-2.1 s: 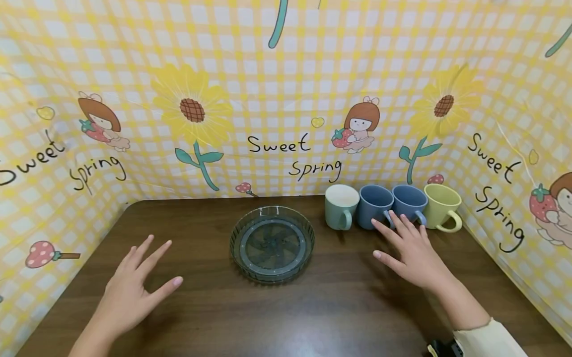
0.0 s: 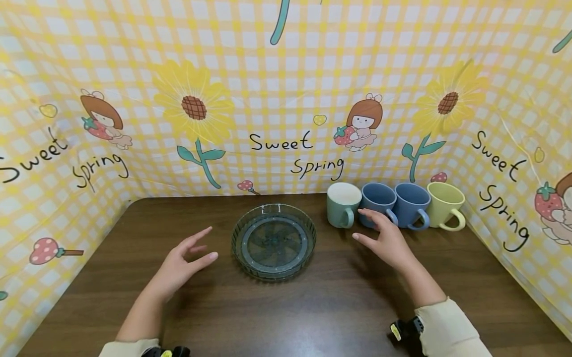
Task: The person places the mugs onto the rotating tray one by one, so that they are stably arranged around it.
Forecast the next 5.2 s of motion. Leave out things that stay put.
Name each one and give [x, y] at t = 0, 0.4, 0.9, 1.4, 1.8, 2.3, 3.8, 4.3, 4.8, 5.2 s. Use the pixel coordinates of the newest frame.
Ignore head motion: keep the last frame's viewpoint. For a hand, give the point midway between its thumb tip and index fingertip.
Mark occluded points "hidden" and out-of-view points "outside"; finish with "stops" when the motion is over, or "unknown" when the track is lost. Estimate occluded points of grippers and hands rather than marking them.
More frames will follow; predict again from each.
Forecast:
teal mug with white interior: [343, 205] [343, 205] [343, 205] [344, 206] [343, 205] [343, 205] [337, 206] [335, 203] [329, 200] [321, 197]
left hand: [205, 239] [212, 238] [218, 237] [222, 237] [225, 239] stops
right hand: [346, 222] [343, 219] [339, 218] [338, 217] [336, 216] [336, 217] [334, 217] [332, 214] [327, 211] [320, 208]

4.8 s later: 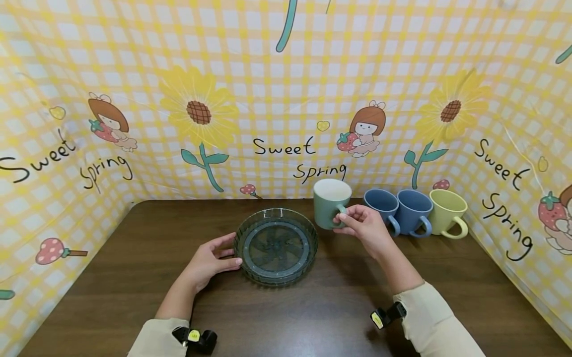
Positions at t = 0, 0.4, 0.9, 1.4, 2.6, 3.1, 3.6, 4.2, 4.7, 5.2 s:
teal mug with white interior: [332, 204] [324, 202] [313, 200] [301, 203] [282, 205] [280, 208] [282, 208] [286, 210] stops
right hand: [330, 215] [323, 213] [313, 211] [302, 213] [286, 214] [283, 216] [287, 217] [293, 219] stops

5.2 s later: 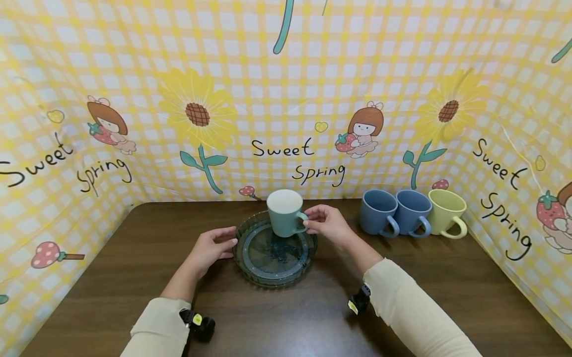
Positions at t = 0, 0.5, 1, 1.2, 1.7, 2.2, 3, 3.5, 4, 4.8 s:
left hand: [228, 234] [230, 234] [229, 236] [229, 237] [229, 240] [230, 243] [230, 246] [230, 249] [228, 247] [226, 238]
right hand: [294, 219] [298, 218] [305, 220] [307, 221] [312, 224] [320, 226] [338, 228] [348, 230] [363, 230] [384, 227]

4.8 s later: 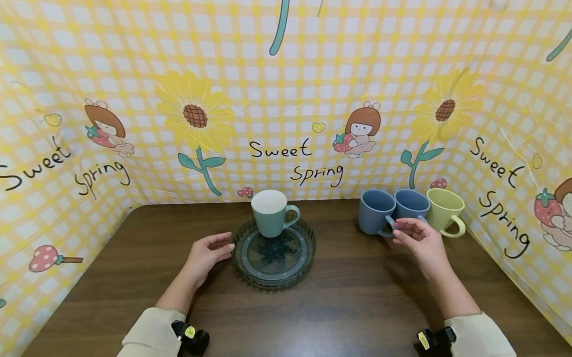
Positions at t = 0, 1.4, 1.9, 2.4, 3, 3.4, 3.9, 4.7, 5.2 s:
right hand: [382, 227] [381, 223] [382, 223] [381, 223] [377, 225] [373, 225] [370, 228] [369, 230] [365, 232]

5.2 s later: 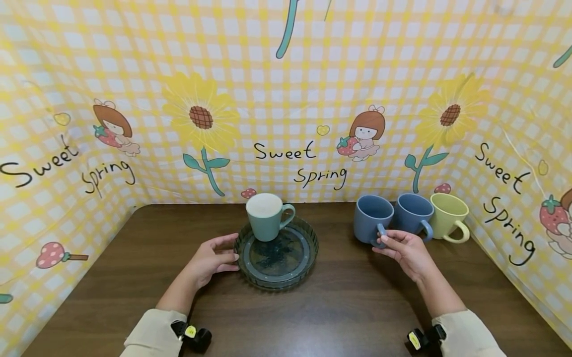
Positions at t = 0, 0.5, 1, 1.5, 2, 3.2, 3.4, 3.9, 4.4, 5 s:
blue mug: [373, 219] [367, 221] [360, 222] [350, 222] [342, 221] [310, 220] [306, 220] [301, 220] stops
right hand: [368, 235] [365, 238] [360, 239] [354, 240] [346, 240] [316, 235] [311, 234] [305, 232] stops

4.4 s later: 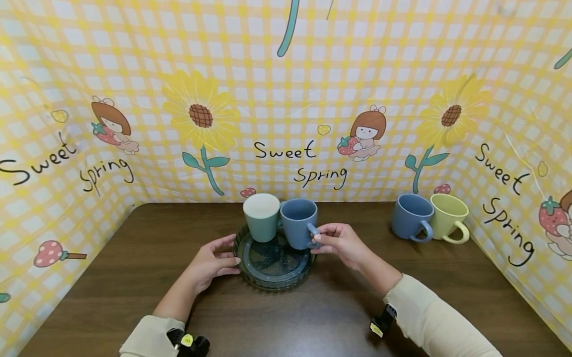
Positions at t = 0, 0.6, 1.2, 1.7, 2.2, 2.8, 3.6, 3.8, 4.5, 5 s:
right hand: [302, 235] [303, 234] [302, 231] [302, 228] [302, 226] [314, 226] [327, 228] [328, 230] [341, 231] [354, 231]

